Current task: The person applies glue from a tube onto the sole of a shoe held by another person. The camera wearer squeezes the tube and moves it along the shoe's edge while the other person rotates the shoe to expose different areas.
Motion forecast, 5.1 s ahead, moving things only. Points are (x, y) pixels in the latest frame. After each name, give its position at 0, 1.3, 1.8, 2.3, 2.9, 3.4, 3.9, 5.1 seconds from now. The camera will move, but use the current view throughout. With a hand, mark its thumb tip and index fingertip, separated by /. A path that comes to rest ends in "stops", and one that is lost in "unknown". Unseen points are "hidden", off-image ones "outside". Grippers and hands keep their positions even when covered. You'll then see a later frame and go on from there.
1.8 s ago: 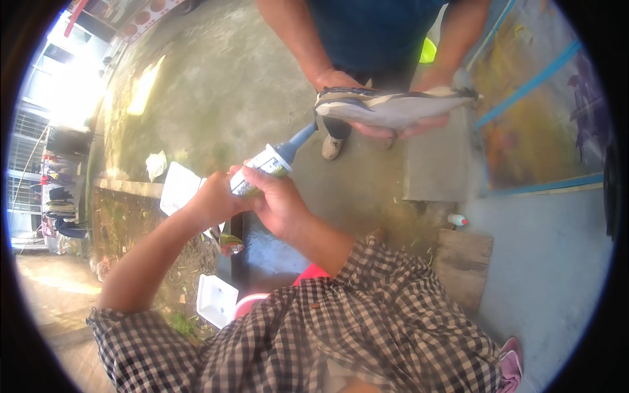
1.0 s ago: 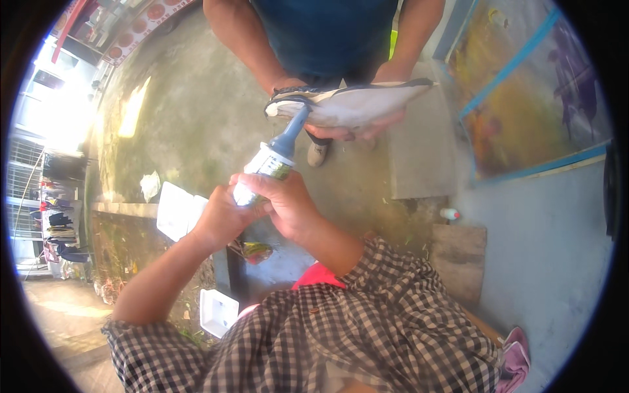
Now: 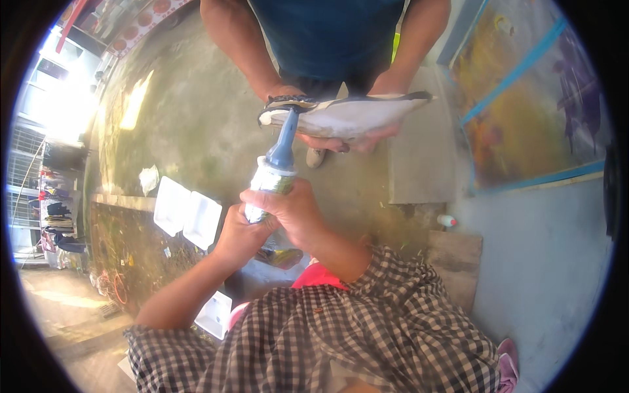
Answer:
glue tube with blue-gray nozzle: (269, 185) (318, 167) (278, 184) (276, 191) (276, 197) (290, 186) (278, 189) (273, 180)
left hand: (281, 218)/(276, 212) (326, 207)/(318, 200) (287, 213)/(281, 213) (285, 218)/(282, 217) (287, 225)/(283, 219) (291, 221)/(286, 213) (270, 219)/(263, 217) (252, 210)/(243, 203)
right hand: (249, 195)/(254, 184) (304, 175)/(299, 164) (261, 192)/(260, 180) (260, 201)/(261, 189) (260, 207)/(261, 188) (278, 192)/(273, 174) (268, 195)/(264, 173) (259, 188)/(259, 166)

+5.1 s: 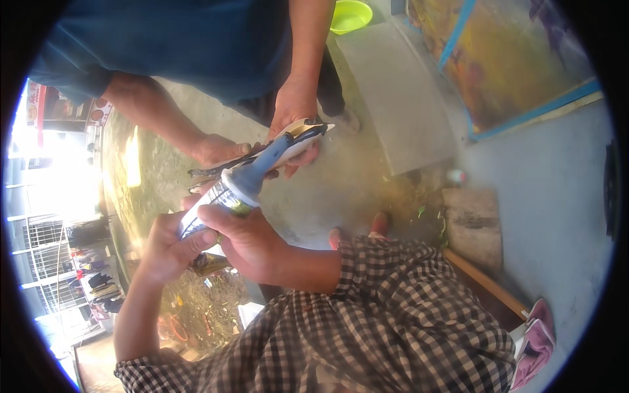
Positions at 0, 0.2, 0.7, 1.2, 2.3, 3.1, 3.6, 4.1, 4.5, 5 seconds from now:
glue tube with blue-gray nozzle: (224, 198) (224, 199) (222, 195) (217, 193) (209, 197) (203, 190) (197, 195) (192, 198) (186, 202) (181, 206)
left hand: (214, 233)/(212, 227) (215, 233)/(213, 227) (215, 227)/(212, 221) (211, 227)/(211, 220) (206, 232)/(204, 217) (196, 228)/(187, 178) (188, 236)/(177, 186) (184, 240)/(172, 193) (178, 244)/(167, 198) (175, 250)/(161, 201)
right hand: (203, 213)/(204, 190) (204, 212)/(203, 189) (206, 209)/(207, 186) (204, 196)/(201, 181) (200, 199)/(190, 187) (201, 193)/(180, 175) (193, 202)/(171, 181) (189, 203)/(165, 187) (182, 208)/(159, 194) (173, 213)/(150, 199)

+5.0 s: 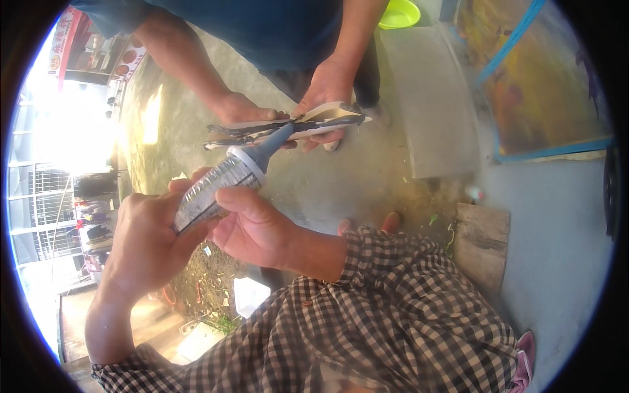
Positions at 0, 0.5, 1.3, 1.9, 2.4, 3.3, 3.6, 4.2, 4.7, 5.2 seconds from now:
glue tube with blue-gray nozzle: (223, 184) (224, 188) (230, 186) (234, 179) (238, 184) (248, 195) (257, 189) (269, 198) (283, 199) (281, 194)
left hand: (210, 224)/(200, 175) (208, 225)/(199, 197) (214, 227)/(205, 181) (221, 219)/(214, 175) (228, 218)/(223, 179) (244, 228)/(237, 195) (253, 221)/(246, 190) (269, 225)/(267, 205) (279, 226)/(280, 207) (283, 216)/(283, 216)
right hand: (217, 190)/(192, 173) (220, 199)/(193, 179) (228, 195)/(197, 176) (233, 189)/(204, 166) (237, 188)/(217, 170) (241, 198)/(225, 189) (250, 192)/(234, 183) (260, 200)/(250, 196) (267, 204)/(264, 199) (266, 198)/(264, 193)

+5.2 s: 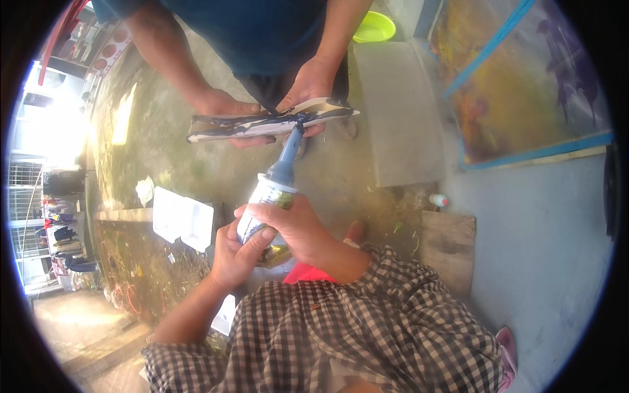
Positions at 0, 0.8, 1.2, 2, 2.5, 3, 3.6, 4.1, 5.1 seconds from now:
glue tube with blue-gray nozzle: (267, 205) (293, 203) (295, 205) (315, 212) (316, 211) (294, 227) (282, 219) (285, 226) (264, 233)
left hand: (270, 230)/(267, 229) (292, 231)/(289, 228) (296, 230)/(294, 232) (316, 238)/(314, 238) (315, 238)/(313, 237) (296, 254)/(297, 247) (286, 243)/(286, 240) (288, 248)/(287, 244) (265, 254)/(255, 244)
right hand: (252, 209)/(248, 204) (276, 209)/(275, 199) (277, 210)/(277, 206) (298, 216)/(300, 208) (297, 216)/(300, 193) (270, 237)/(273, 214) (261, 227)/(264, 205) (271, 233)/(270, 218) (249, 253)/(244, 226)

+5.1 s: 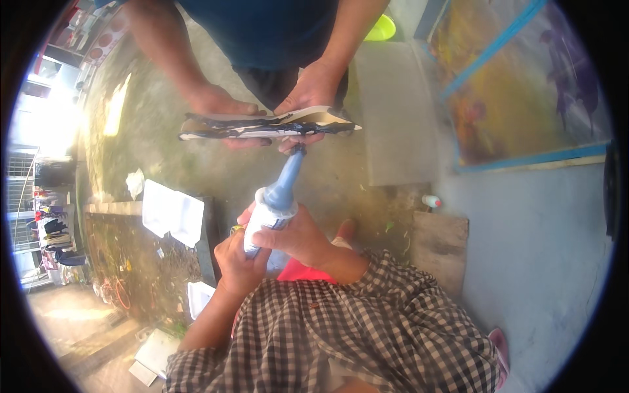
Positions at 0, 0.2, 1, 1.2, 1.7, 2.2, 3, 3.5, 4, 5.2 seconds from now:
glue tube with blue-gray nozzle: (269, 217) (263, 220) (280, 195) (285, 197) (293, 196) (304, 186) (325, 168) (312, 171) (303, 170) (326, 176)
left hand: (268, 240)/(258, 230) (270, 244)/(257, 232) (287, 215)/(289, 214) (291, 218)/(295, 217) (287, 213)/(304, 214) (291, 206)/(308, 207) (312, 186)/(322, 194) (302, 189)/(309, 192) (290, 186)/(302, 185) (314, 196)/(321, 194)
right hand: (255, 236)/(250, 209) (251, 244)/(245, 208) (266, 210)/(268, 178) (272, 211)/(276, 178) (281, 211)/(286, 174) (288, 202)/(296, 170) (308, 181)/(317, 160) (297, 181)/(307, 159) (287, 181)/(295, 159) (307, 186)/(316, 158)

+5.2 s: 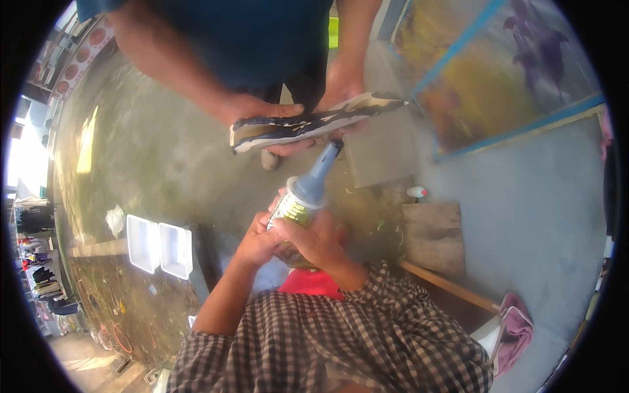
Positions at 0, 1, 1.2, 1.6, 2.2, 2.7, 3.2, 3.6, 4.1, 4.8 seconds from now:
glue tube with blue-gray nozzle: (296, 207) (236, 231) (226, 221) (205, 207) (197, 210) (207, 202) (206, 206) (206, 203) (215, 207) (233, 189)
left hand: (287, 229)/(294, 224) (232, 257)/(232, 255) (223, 254)/(222, 249) (199, 240)/(187, 228) (187, 240)/(173, 230) (207, 230)/(190, 225) (196, 242)/(178, 238) (179, 243)/(165, 230) (172, 256)/(156, 244) (174, 234)/(170, 233)
right hand: (278, 223)/(283, 192) (217, 254)/(213, 226) (208, 241)/(199, 218) (194, 219)/(179, 225) (187, 221)/(166, 222) (198, 209)/(174, 203) (205, 210)/(170, 211) (206, 218)/(172, 218) (216, 234)/(183, 229) (235, 216)/(211, 205)

